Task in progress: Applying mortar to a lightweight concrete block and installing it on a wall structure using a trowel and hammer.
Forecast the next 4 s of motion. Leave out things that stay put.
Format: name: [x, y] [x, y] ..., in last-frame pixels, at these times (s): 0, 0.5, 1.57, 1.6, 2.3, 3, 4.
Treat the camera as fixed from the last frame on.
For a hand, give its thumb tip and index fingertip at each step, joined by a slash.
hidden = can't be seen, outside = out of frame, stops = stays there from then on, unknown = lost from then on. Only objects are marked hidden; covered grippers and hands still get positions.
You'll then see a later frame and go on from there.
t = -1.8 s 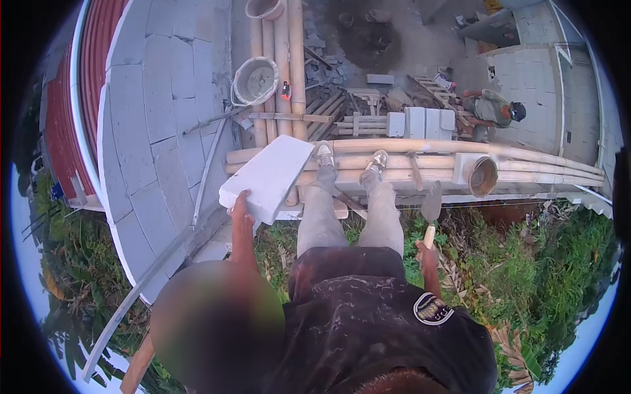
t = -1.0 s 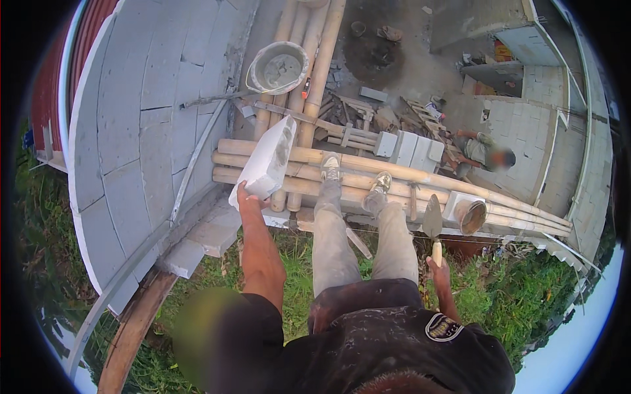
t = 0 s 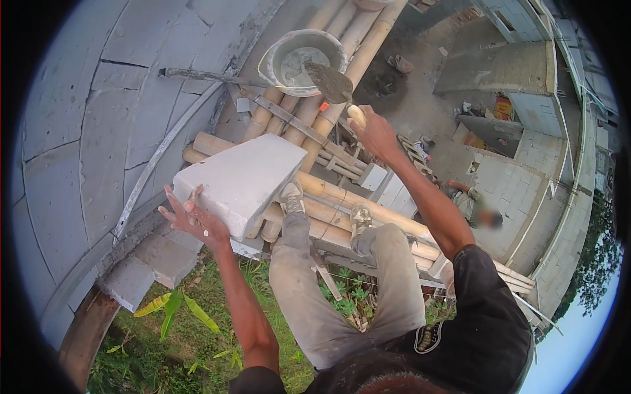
white lightweight concrete block: [240, 181] [218, 145] [210, 157] [210, 157] [221, 164] [222, 174] [235, 157]
trowel with wooden handle: [337, 91] [319, 51] [310, 69] [311, 68] [242, 117] [207, 165] [248, 108]
left hand: [188, 198]/[166, 189] [146, 163]/[148, 156] [160, 198]/[139, 180] [158, 199]/[138, 179] [166, 233]/[172, 214] [181, 235]/[183, 221] [188, 237]/[188, 225]
right hand: [355, 123]/[364, 114] [330, 57]/[331, 57] [329, 81]/[331, 76] [329, 82]/[332, 77] [276, 118]/[271, 105] [236, 143]/[218, 142] [281, 95]/[263, 91]

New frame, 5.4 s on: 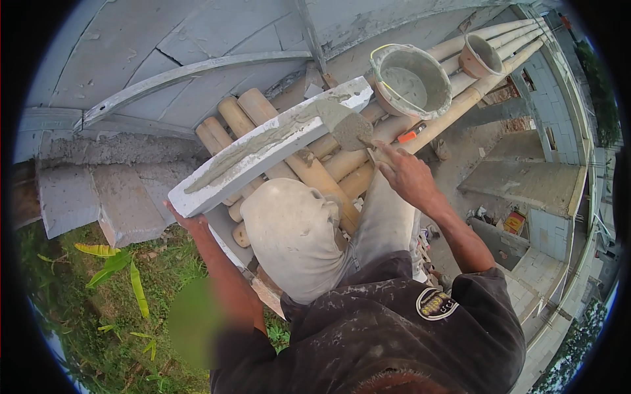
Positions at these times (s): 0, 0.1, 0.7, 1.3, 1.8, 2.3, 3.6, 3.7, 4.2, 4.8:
trowel with wooden handle: [354, 133] [373, 122] [279, 170] [234, 188] [372, 116] [438, 90] [331, 93] [323, 97] [356, 101] [380, 109]
right hand: [382, 166]/[380, 140] [392, 151]/[393, 127] [317, 196]/[312, 172] [286, 199]/[262, 181] [404, 143]/[399, 121] [457, 108]/[456, 95] [388, 109]/[382, 88] [374, 106]/[365, 87] [401, 127]/[396, 108] [403, 129]/[406, 118]

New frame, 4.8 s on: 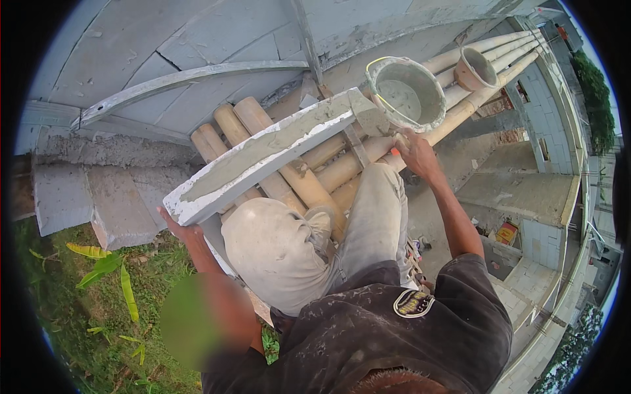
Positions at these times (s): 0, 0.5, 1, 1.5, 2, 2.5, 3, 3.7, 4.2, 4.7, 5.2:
trowel with wooden handle: [375, 121] [305, 162] [412, 93] [406, 109] [387, 103] [212, 160] [220, 161] [230, 177] [362, 136] [362, 144] [345, 128]
right hand: [396, 142]/[400, 131] [350, 182]/[350, 165] [421, 98]/[422, 98] [423, 121]/[424, 118] [409, 121]/[408, 112] [256, 162]/[240, 153] [266, 162]/[244, 161] [263, 183]/[252, 165] [392, 161]/[392, 146] [393, 166]/[395, 154] [341, 177]/[345, 156]

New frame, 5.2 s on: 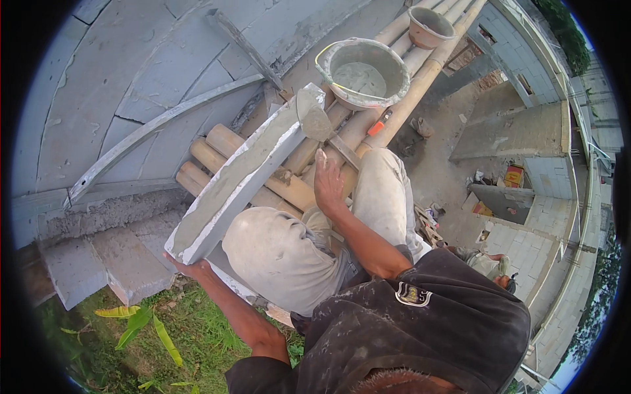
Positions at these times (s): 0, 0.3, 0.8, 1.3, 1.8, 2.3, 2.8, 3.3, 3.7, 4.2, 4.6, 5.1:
white lightweight concrete block: [244, 175] [246, 174] [248, 174] [251, 176] [263, 182] [251, 198] hidden hidden hidden hidden hidden hidden
trowel with wooden handle: [315, 125] [330, 148] [373, 81] [364, 80] stops
left hand: [165, 253]/[171, 241] [164, 252]/[170, 239] [175, 245]/[188, 237] [191, 256]/[204, 245] [204, 254]/[215, 249] [112, 243]/[130, 236] unknown
right hand: [324, 174]/[322, 152] [335, 206]/[337, 177] [375, 103]/[382, 82] [297, 68]/[305, 80] [307, 97]/[308, 102] [399, 157]/[385, 140] [553, 295]/[537, 265] [564, 335]/[594, 210] unknown

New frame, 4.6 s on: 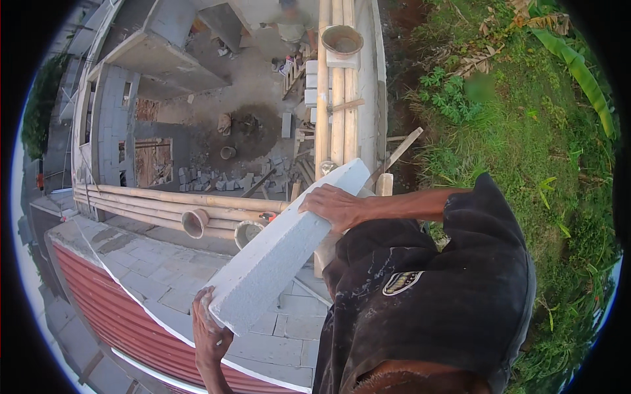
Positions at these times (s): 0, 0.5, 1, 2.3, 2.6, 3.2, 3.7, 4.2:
white lightweight concrete block: [281, 246] [327, 212] [401, 203] [415, 218] [416, 202] [411, 143] [403, 112] [394, 110]
left hand: [232, 326]/[210, 293] [234, 219]/[239, 182] [238, 165]/[223, 133] [117, 165]/[106, 165] [126, 165]/[114, 165] [192, 157]/[178, 141] [330, 131]/[323, 113] [330, 113]/[327, 106]
right hand: [329, 229]/[304, 211] [372, 228]/[370, 196] [407, 238]/[425, 216] [406, 237]/[428, 231] [409, 220]/[430, 216] [408, 158]/[426, 155] [402, 122]/[419, 121] [395, 118]/[409, 116]

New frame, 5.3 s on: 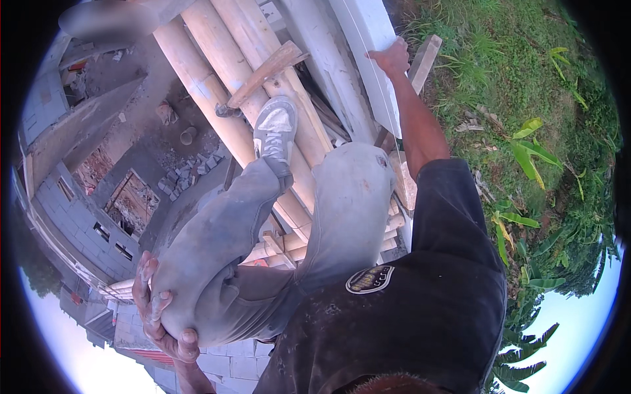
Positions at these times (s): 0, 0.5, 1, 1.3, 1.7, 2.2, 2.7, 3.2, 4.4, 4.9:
white lightweight concrete block: [373, 54] [375, 64] [374, 48] [374, 37] [379, 40] stops
hammer with wooden handle: [261, 77] [261, 77] [261, 77] [261, 77] [261, 77] [261, 77] [261, 77] [261, 77] [262, 71] [292, 79]
left hand: [193, 341]/[170, 293] [196, 344]/[173, 299] [201, 319]/[184, 272] [202, 311]/[184, 264] [201, 311]/[183, 271] [200, 309]/[183, 269] [229, 115]/[224, 60] [226, 116]/[215, 83] [246, 103]/[245, 63] [272, 94]/[281, 81]
right hand: [368, 55]/[396, 42] [368, 60]/[396, 45] [379, 82]/[403, 57] [374, 98]/[395, 72] [386, 94]/[382, 68] [385, 98]/[381, 67] [384, 96]/[377, 70] [384, 102]/[377, 71] [367, 96]/[384, 63] [306, 108]/[300, 78]

